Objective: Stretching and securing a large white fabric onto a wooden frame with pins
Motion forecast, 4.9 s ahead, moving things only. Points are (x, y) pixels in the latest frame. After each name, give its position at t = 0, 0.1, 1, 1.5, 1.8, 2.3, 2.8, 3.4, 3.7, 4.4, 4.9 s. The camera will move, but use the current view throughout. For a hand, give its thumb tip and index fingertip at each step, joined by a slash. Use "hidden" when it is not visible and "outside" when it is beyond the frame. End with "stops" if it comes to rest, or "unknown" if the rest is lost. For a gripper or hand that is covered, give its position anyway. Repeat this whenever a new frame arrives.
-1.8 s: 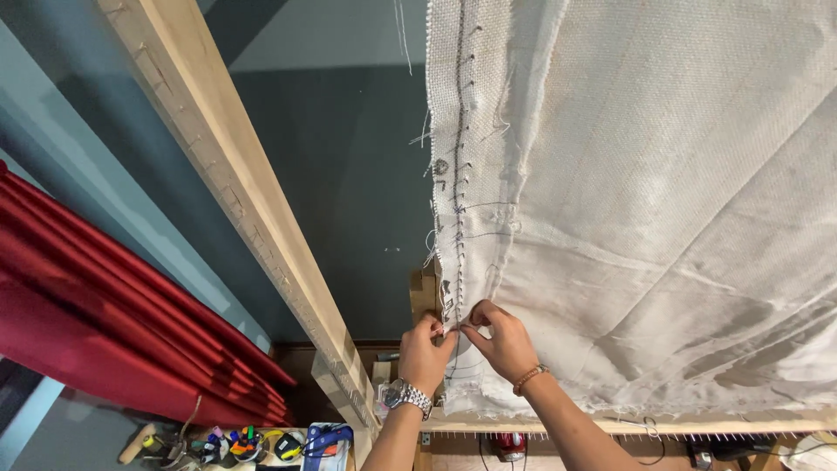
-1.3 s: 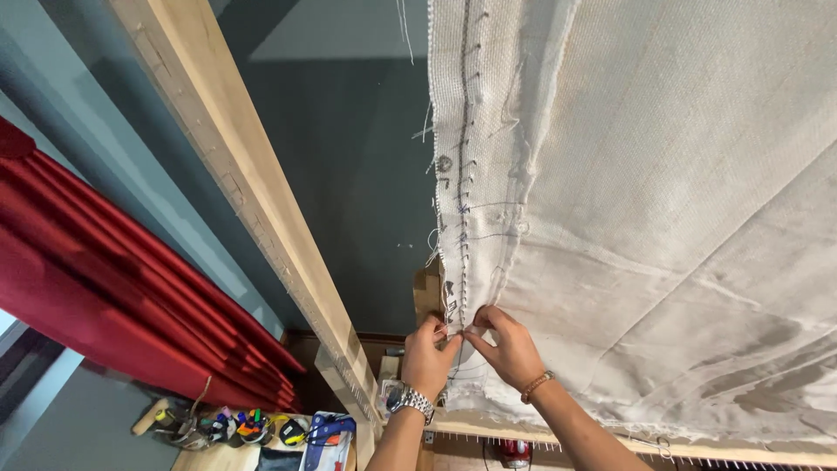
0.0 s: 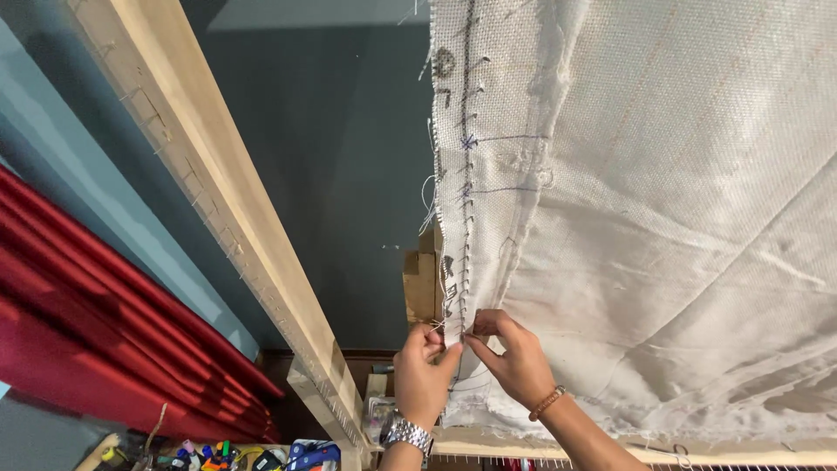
large white fabric: (643, 196) (648, 200) (657, 209) (633, 241) (622, 293) (636, 349) (659, 365) (695, 384) (679, 415) (667, 412) (663, 418)
left hand: (458, 345)/(441, 347) (456, 344)/(439, 347) (456, 348)/(439, 354) (462, 362)/(445, 366) (465, 374)/(448, 374) (470, 389)/(454, 393) (470, 392)/(454, 402) (470, 396)/(450, 394) (469, 403)/(453, 400) stops
right hand: (469, 341)/(477, 323) (469, 343)/(473, 324) (464, 356)/(474, 333) (470, 364)/(478, 344) (475, 376)/(485, 355) (479, 392)/(493, 378) (479, 394)/(489, 383) (476, 394)/(488, 375) (476, 399)/(483, 380) (472, 394)/(477, 376) (472, 394)/(478, 374)

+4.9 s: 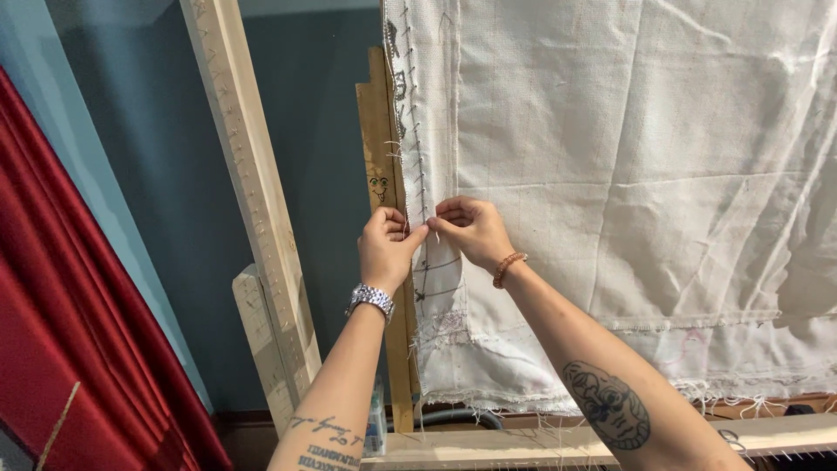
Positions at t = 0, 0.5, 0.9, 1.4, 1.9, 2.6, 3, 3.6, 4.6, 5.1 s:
large white fabric: (621, 170) (617, 171) (617, 172) (616, 176) (613, 178) (610, 182) (606, 189) (605, 191) (604, 197) (594, 208)
left hand: (427, 229)/(404, 221) (426, 238)/(405, 227) (427, 239)/(407, 230) (425, 248)/(407, 239) (427, 259)/(410, 246) (430, 262)/(413, 253) (432, 269)/(414, 256) (430, 272)/(415, 262) (432, 283)/(411, 269) (431, 296)/(408, 274)
right hand: (428, 224)/(435, 211) (429, 236)/(436, 218) (427, 239)/(436, 218) (429, 249)/(437, 227) (432, 253)/(439, 228) (434, 261)/(439, 229) (433, 262)/(441, 233) (434, 273)/(442, 245) (434, 281)/(446, 247) (437, 294)/(445, 255)

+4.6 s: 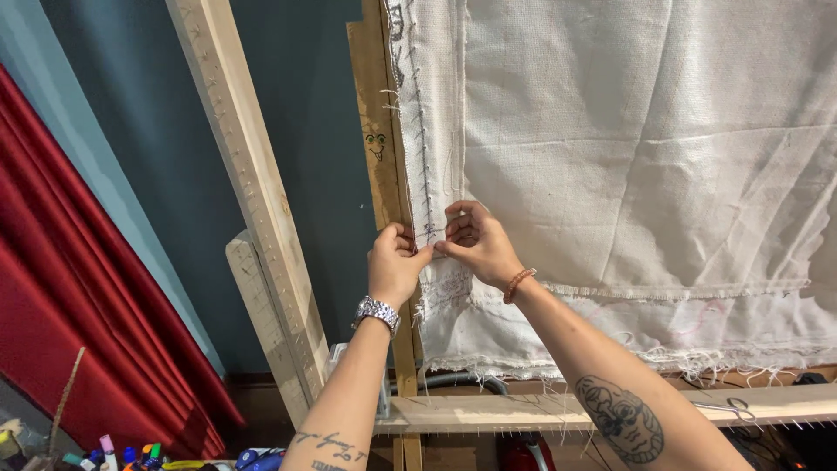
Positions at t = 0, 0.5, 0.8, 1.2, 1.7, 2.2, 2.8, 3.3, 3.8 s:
large white fabric: (626, 154) (615, 167) (614, 172) (613, 177) (609, 179) (606, 182) (607, 187) stops
left hand: (433, 250)/(411, 235) (432, 263)/(408, 240) (437, 267)/(411, 248) (437, 267)/(415, 259) (440, 276)/(420, 262) (437, 276)/(418, 271) (439, 290)/(420, 283) (438, 290)/(419, 287) (438, 297)/(416, 292)
right hand: (436, 248)/(449, 211) (438, 261)/(448, 220) (438, 262)/(449, 220) (437, 264)/(449, 225) (441, 272)/(449, 227) (442, 270)/(451, 227) (441, 282)/(450, 237) (440, 283)/(452, 240) (442, 296)/(453, 255)

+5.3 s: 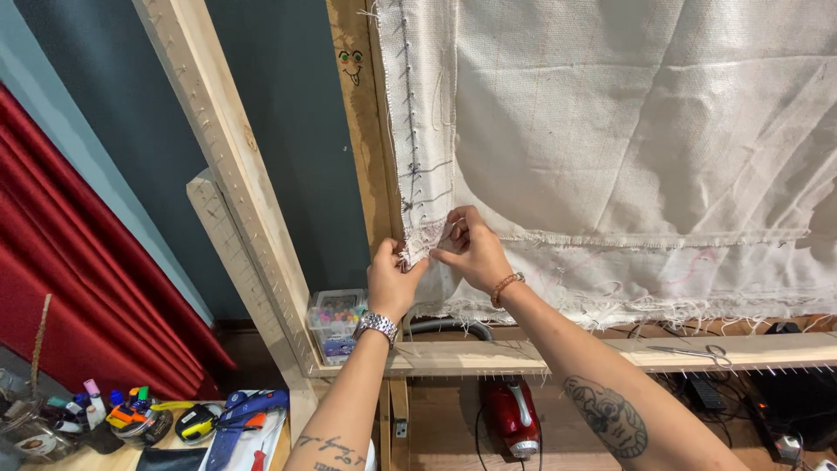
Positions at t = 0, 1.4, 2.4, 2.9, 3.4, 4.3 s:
large white fabric: (619, 136) (616, 144) (611, 149) (609, 155) (613, 164) (609, 166)
left hand: (426, 265)/(406, 252) (432, 278)/(411, 282) (428, 290)/(408, 283) (435, 302)/(413, 300) (439, 310)/(424, 324) (439, 308)/(427, 315)
right hand: (431, 256)/(451, 224) (430, 267)/(451, 274) (433, 285)/(441, 277) (444, 311)/(454, 309) (501, 299)/(505, 312) (461, 301)/(477, 325)

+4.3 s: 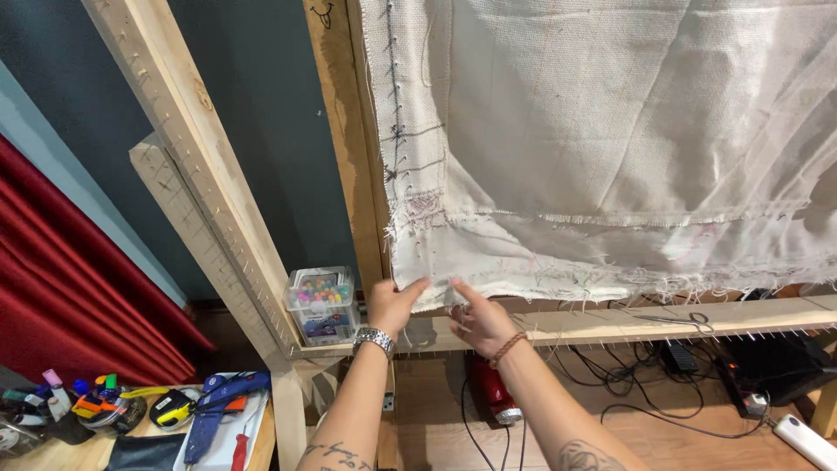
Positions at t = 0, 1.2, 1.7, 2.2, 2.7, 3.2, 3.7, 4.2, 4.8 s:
large white fabric: (612, 131) (587, 146) (588, 149) (585, 148) (579, 151) (577, 153) (580, 156) stops
left hand: (428, 286)/(415, 294) (426, 292)/(410, 303) (425, 290)/(409, 304) (424, 287)/(409, 300) (426, 280)/(419, 295) (428, 279)/(412, 302) (438, 286)/(418, 301) (442, 280)/(421, 296) (431, 283)/(392, 282)
right hand: (452, 280)/(467, 303) (428, 281)/(433, 307) (431, 287)/(434, 307) (429, 281)/(437, 296) (427, 276)/(442, 290) (430, 277)/(437, 291) (447, 286)/(451, 308) (450, 285)/(456, 306) (456, 284)/(464, 303)

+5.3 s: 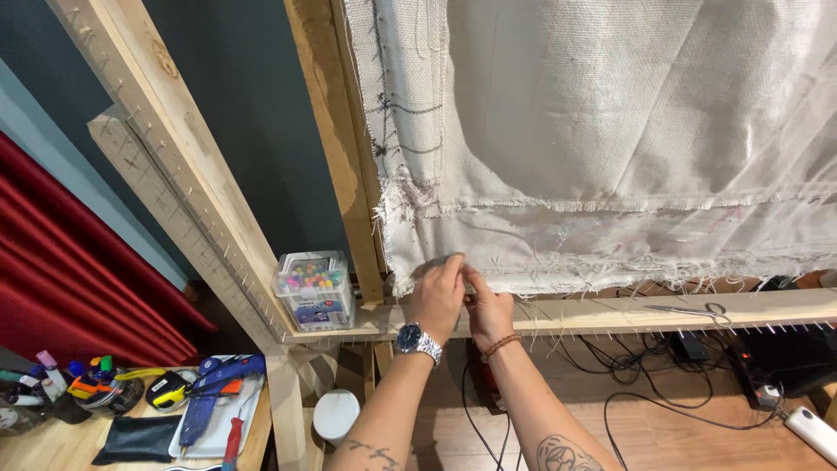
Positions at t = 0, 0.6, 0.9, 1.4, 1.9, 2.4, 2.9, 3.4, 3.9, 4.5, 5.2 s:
large white fabric: (607, 128) (610, 130) (610, 131) (613, 128) (609, 130) (612, 129) (613, 130) (616, 127) (623, 126) (619, 124) (627, 121)
left hand: (459, 279)/(464, 260) (459, 272)/(465, 270) (459, 275)/(467, 272) (468, 277)/(479, 270) (472, 275)/(479, 268) (485, 275)/(495, 269) (490, 273)/(492, 267) (496, 274)/(503, 265) (496, 270)/(502, 265) (499, 262)/(503, 254) (506, 272)/(509, 268)
right hand: (459, 273)/(473, 287) (466, 273)/(475, 291) (466, 268)/(475, 292) (474, 268)/(490, 287) (481, 268)/(485, 293) (490, 272)/(493, 284) (494, 271)/(496, 283) (497, 272)/(503, 277) (498, 268)/(507, 279) (501, 268)/(521, 284) (508, 267)/(519, 276)

